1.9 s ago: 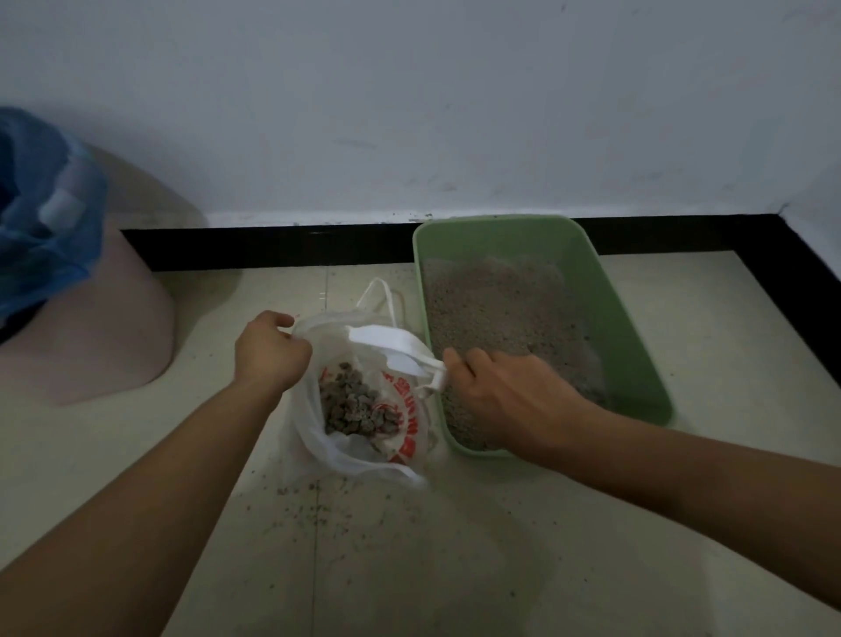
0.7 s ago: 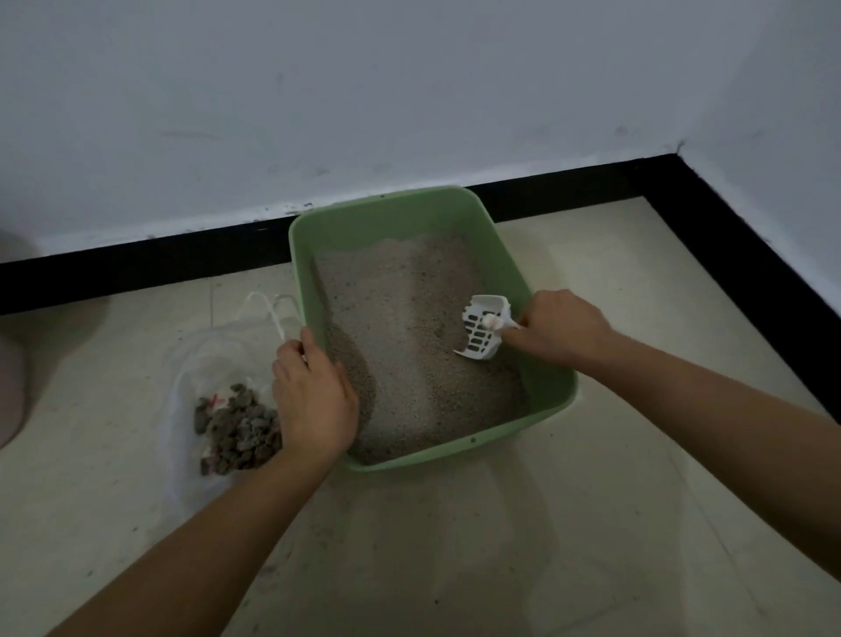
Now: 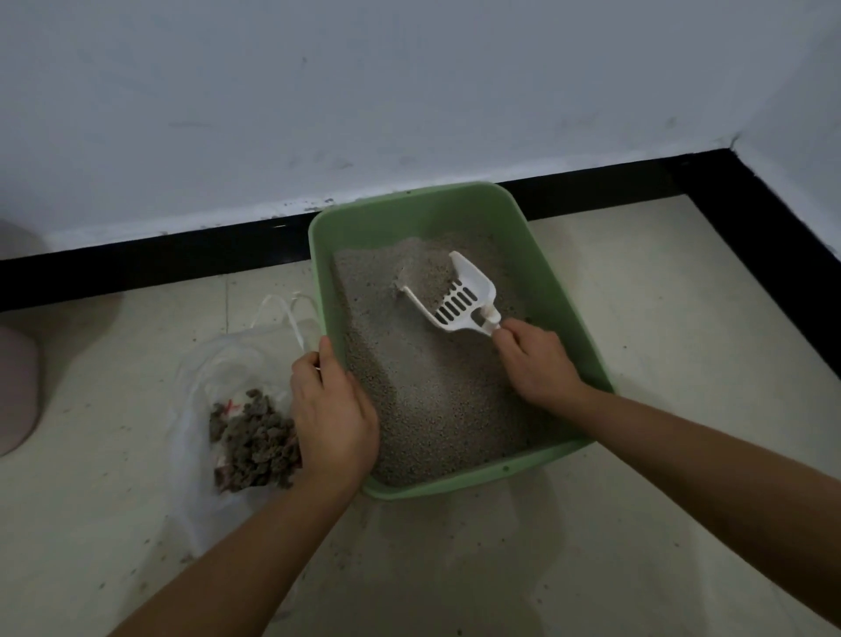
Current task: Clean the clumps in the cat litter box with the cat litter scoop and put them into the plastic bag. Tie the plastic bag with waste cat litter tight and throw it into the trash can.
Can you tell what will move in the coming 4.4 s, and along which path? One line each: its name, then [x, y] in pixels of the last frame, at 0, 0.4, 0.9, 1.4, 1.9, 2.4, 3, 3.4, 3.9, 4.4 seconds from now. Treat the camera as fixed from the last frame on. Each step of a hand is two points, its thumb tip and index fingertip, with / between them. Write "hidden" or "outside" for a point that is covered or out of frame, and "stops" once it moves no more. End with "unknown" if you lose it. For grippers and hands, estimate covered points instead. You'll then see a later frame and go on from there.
white slotted litter scoop: [456, 296] [459, 297] [448, 313] [402, 302] [241, 398] [484, 269] [598, 324] [587, 311] stops
translucent plastic bag with red print: [240, 431] [240, 431] [240, 431] [240, 431] [246, 448] [241, 424] [241, 424] [241, 424] [266, 422] [190, 413]
left hand: [346, 380]/[321, 338] [344, 387]/[316, 338] [343, 383]/[318, 334] [228, 371]/[193, 327] [150, 397]/[130, 362] [315, 376]/[281, 339] [401, 393]/[354, 361] [397, 388]/[365, 351] [260, 607]/[276, 583] outside
right hand: [495, 330]/[501, 357] [515, 338]/[526, 362] [511, 341]/[526, 366] [472, 338]/[488, 368] [331, 432]/[330, 405] [506, 327]/[513, 342] [600, 362]/[614, 380] [614, 298]/[612, 280] [277, 306]/[251, 283] [163, 223]/[172, 249]

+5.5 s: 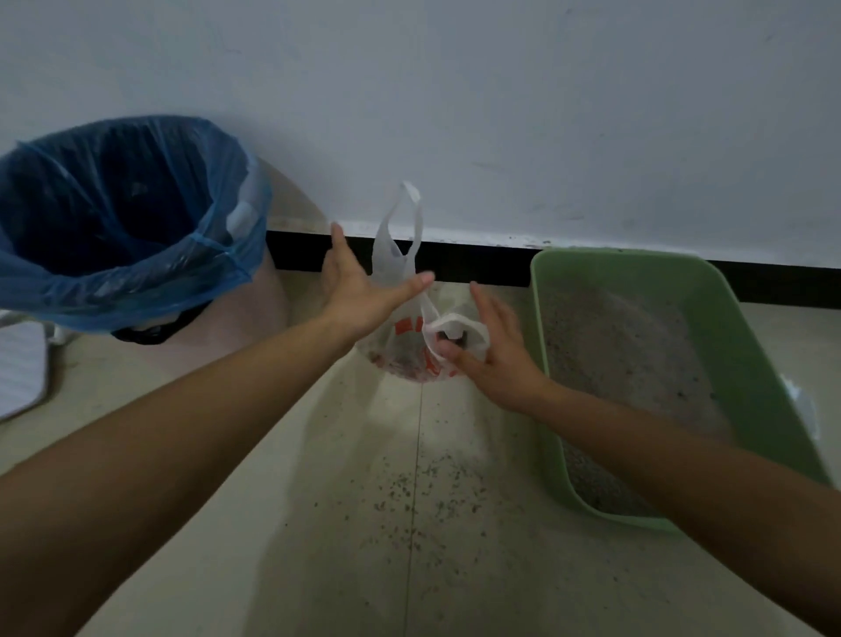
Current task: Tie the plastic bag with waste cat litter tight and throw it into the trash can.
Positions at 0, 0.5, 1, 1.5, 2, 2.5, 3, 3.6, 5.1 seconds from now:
translucent plastic bag with red print: [410, 339] [453, 358] [437, 372] [459, 423] [440, 411] [442, 415] [431, 402] [408, 391] [419, 397]
left hand: [433, 274]/[337, 221] [424, 271]/[431, 261] [417, 278]/[431, 278] [467, 307]/[483, 331] [468, 301]/[464, 330] [469, 320]/[465, 347] [438, 304]/[460, 304] [409, 327]/[423, 329] [367, 340]/[380, 360]
right hand: [440, 343]/[471, 287] [500, 279]/[502, 305] [468, 337]/[480, 358] [483, 358]/[502, 368] [513, 241]/[497, 254] [523, 233]/[500, 270] [513, 311]/[507, 309] [419, 367]/[426, 329] [518, 317]/[503, 340]

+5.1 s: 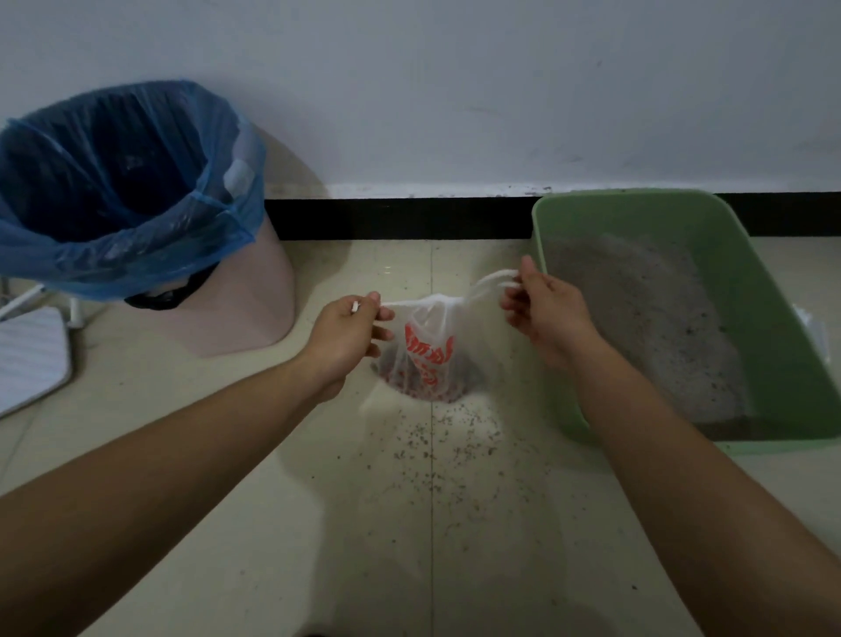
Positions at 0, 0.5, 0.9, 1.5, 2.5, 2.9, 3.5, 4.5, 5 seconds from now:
left hand: [373, 294]/[387, 313] [439, 299]/[409, 282] [407, 280]/[423, 279] [383, 314]/[398, 327] [404, 309]/[362, 316] [387, 297]/[395, 306] [399, 306]/[415, 308] [403, 297]/[414, 304] [401, 298]/[405, 298]
right hand: [522, 260]/[507, 285] [465, 272]/[448, 283] [455, 281]/[437, 298] [448, 303]/[438, 323] [450, 301]/[445, 307] [441, 315]/[435, 320] [440, 306]/[437, 308] [430, 279]/[430, 262] [463, 281]/[454, 297]

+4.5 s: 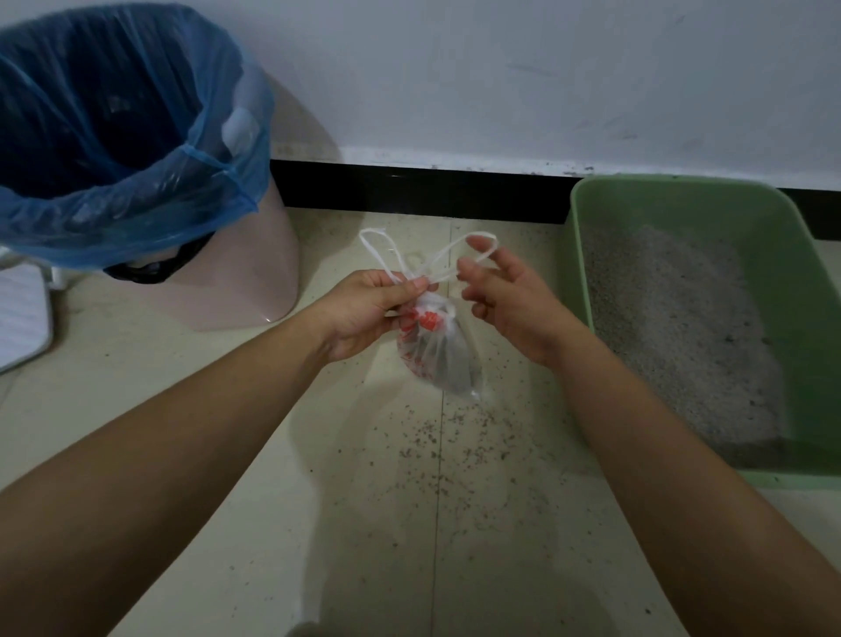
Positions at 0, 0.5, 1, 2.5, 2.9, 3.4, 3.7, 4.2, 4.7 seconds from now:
left hand: [424, 285]/[435, 293] [423, 287]/[427, 286] [418, 309]/[417, 299] [409, 292]/[410, 287] [405, 302]/[407, 289] [405, 310]/[400, 298] [409, 315]/[400, 301] [386, 330]/[377, 321] [405, 343]/[395, 307]
right hand: [459, 268]/[457, 247] [494, 272]/[483, 290] [471, 316]/[459, 335] [429, 320]/[431, 309] [433, 315]/[435, 307] [436, 319]/[433, 317] [433, 296]/[421, 287] [481, 324]/[479, 305] [438, 330]/[446, 309]

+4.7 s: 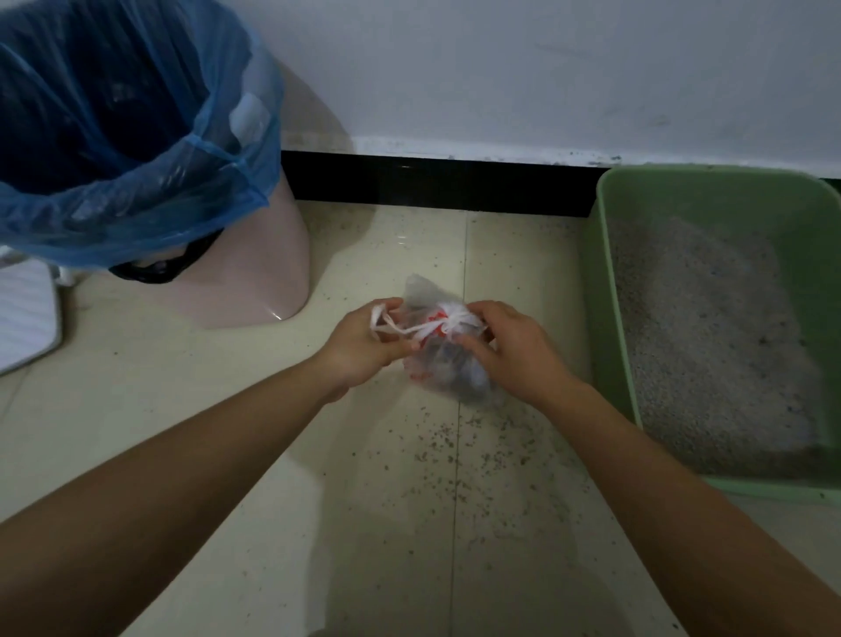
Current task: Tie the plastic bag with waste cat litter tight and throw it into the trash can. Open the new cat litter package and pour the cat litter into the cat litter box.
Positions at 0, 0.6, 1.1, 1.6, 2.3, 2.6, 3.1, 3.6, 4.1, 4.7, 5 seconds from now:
translucent plastic bag with red print: [444, 345] outside [105, 93] [132, 173] stops
left hand: [421, 343]/[411, 305] outside outside outside unknown
right hand: [456, 330]/[463, 308] outside [62, 5]/[115, 31] [144, 12]/outside unknown

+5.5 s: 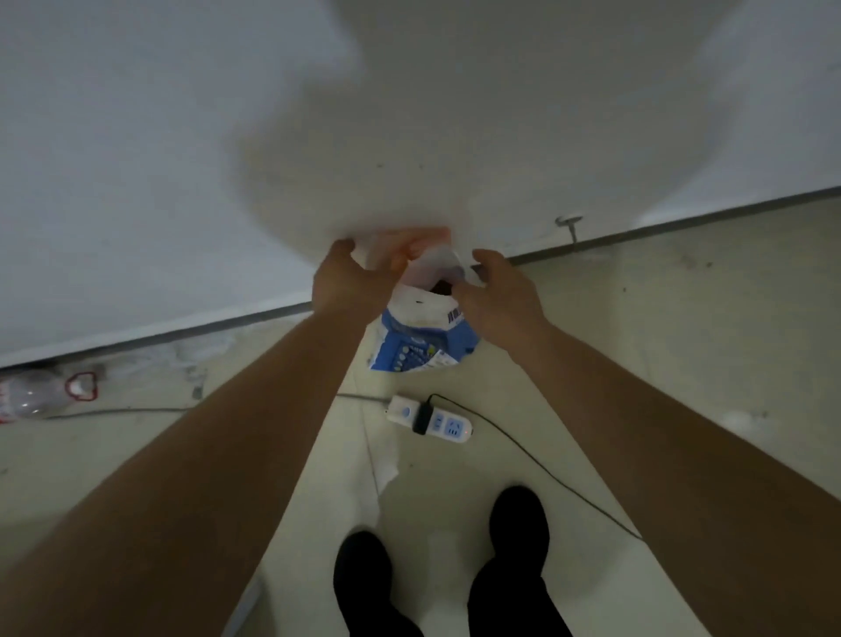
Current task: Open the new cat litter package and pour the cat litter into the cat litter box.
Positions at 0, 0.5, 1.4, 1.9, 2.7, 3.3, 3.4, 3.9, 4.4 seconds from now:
blue and white cat litter package: [423, 309] [440, 334] outside hidden hidden hidden outside outside outside
left hand: [401, 261]/[355, 244] [394, 299]/[407, 338] unknown
right hand: [455, 280]/[474, 248] [532, 306]/[524, 348] unknown

